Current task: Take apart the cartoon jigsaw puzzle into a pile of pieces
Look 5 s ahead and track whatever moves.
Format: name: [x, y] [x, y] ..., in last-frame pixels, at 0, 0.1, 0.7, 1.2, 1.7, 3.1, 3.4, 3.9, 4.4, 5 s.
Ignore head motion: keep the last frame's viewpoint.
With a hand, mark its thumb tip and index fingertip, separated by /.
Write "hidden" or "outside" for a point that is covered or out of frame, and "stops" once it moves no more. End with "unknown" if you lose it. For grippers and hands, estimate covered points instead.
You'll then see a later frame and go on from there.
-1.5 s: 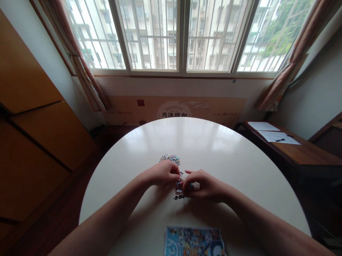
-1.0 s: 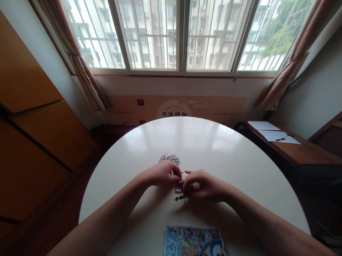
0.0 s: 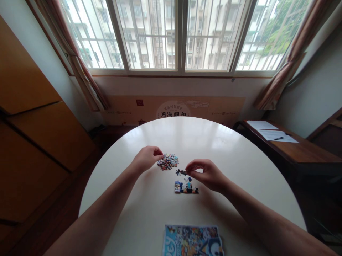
dark multicolored jigsaw piece: [182, 172] [182, 172] [182, 166] [179, 167] [162, 158] hidden hidden hidden hidden hidden
blue jigsaw piece: [178, 172] [178, 172] [179, 173] [179, 173] [179, 173] [179, 173] [179, 173] [185, 171] [183, 171] [179, 173]
left hand: [164, 157]/[163, 158] [163, 157]/[162, 158] [182, 170]/[185, 166] [179, 169]/[181, 168] [164, 160]/[164, 159] [168, 158]/[172, 154] [167, 155]/[171, 151] [182, 168]/[187, 167] [181, 171]/[186, 171] [176, 175]/[179, 172]
right hand: [187, 173]/[185, 172] [187, 173]/[185, 172] [187, 168]/[188, 165] [188, 169]/[187, 165] [190, 167]/[188, 166] [192, 170]/[181, 171] [189, 176]/[180, 175] [193, 166]/[188, 167] stops

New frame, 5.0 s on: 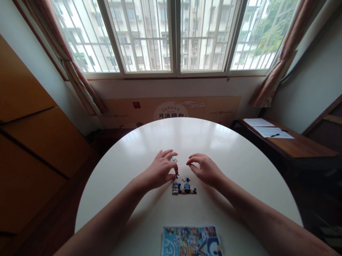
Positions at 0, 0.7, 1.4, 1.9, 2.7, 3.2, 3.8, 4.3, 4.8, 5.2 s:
blue jigsaw piece: [177, 174] [161, 159] hidden hidden hidden hidden hidden hidden hidden hidden
blue and white jigsaw piece: [186, 180] [186, 180] [186, 180] [187, 178] [185, 172] [160, 158] hidden hidden hidden hidden
left hand: [174, 177]/[177, 174] [164, 160]/[160, 161] [169, 157]/[170, 157] [178, 171]/[180, 171] [182, 171]/[182, 174] [162, 157]/[161, 160] [176, 184]/[177, 182] [173, 184]/[178, 187] [173, 187]/[176, 186] [174, 188]/[175, 185]
right hand: [191, 165]/[186, 166] [192, 165]/[186, 166] [191, 181]/[183, 179] [193, 178]/[188, 180] [192, 175]/[187, 172] [192, 170]/[187, 171] [184, 194]/[181, 192] [184, 193]/[181, 194] [186, 192]/[181, 193] [186, 191]/[183, 188]

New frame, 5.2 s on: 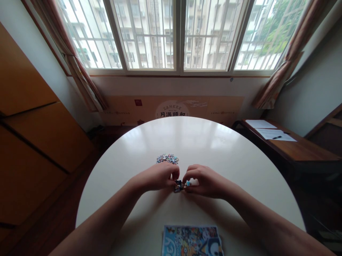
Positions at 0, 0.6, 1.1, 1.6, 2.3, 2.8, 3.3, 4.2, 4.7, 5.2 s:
dark blue jigsaw piece: [178, 183] [178, 177] [165, 157] hidden hidden hidden hidden hidden hidden hidden
dark edge jigsaw piece: [182, 186] [182, 177] [184, 170] [184, 169] [186, 163] [186, 160] [184, 164] [170, 155] hidden hidden
left hand: [175, 186]/[176, 183] [174, 178]/[176, 179] [165, 156]/[166, 156] [161, 151]/[162, 148] [185, 166]/[184, 169] [159, 160]/[156, 164] [157, 156]/[155, 159] [171, 158]/[173, 156] [176, 182]/[180, 178] [176, 189]/[182, 189]
right hand: [187, 190]/[184, 186] [186, 178]/[185, 180] [187, 170]/[186, 173] [188, 169]/[186, 172] [189, 163]/[186, 165] [190, 162]/[189, 164] [189, 165]/[188, 166] [186, 169]/[184, 169] [193, 182]/[188, 183] [191, 190]/[183, 183]

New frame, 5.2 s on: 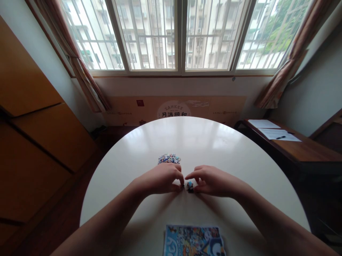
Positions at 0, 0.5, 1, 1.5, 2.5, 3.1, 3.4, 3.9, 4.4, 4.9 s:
white and blue corner jigsaw piece: [181, 187] [173, 166] hidden hidden hidden hidden hidden hidden hidden hidden
turquoise jigsaw piece: [190, 185] [190, 185] [190, 185] [183, 178] hidden hidden hidden hidden hidden hidden
black and orange jigsaw piece: [190, 191] [190, 191] [190, 191] [190, 189] [192, 186] [193, 185] [191, 184] [168, 160] hidden hidden
dark corner jigsaw piece: [198, 191] [198, 191] [198, 191] [196, 189] [196, 185] [196, 183] [196, 183] [191, 173] [185, 176] hidden
left hand: [178, 189]/[184, 189] [172, 168]/[172, 169] [187, 185]/[194, 181] [181, 179]/[185, 180] [191, 189]/[193, 187] [189, 186]/[192, 186] [189, 183]/[192, 185] [167, 161]/[167, 161] [159, 146]/[158, 148] [163, 151]/[162, 148]
right hand: [194, 190]/[185, 183] [196, 182]/[187, 178] [200, 182]/[197, 184] [196, 192]/[191, 194] [202, 184]/[197, 186] [199, 185]/[196, 184] [201, 182]/[197, 185] [193, 173]/[192, 175] [188, 177]/[184, 176] [180, 168]/[178, 159]

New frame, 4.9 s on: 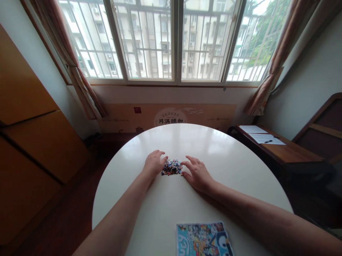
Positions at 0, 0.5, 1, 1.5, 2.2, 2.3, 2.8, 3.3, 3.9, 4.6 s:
pile of jigsaw pieces: [172, 167] [173, 167] [178, 167] [179, 171] [177, 167] [178, 168] [179, 168] [177, 167] [180, 170] [176, 169]
left hand: [166, 157]/[165, 154] [171, 162]/[169, 156] [180, 168]/[179, 156] [177, 162]/[177, 158] [174, 182]/[173, 166] [179, 181]/[177, 165] unknown
right hand: [184, 172]/[181, 164] [179, 177]/[175, 162] [193, 166]/[188, 148] [188, 179]/[178, 168] [180, 171]/[176, 158] [178, 166]/[174, 153] [181, 165]/[180, 155] [183, 189]/[174, 176] [183, 159]/[182, 147] [184, 172]/[181, 159]

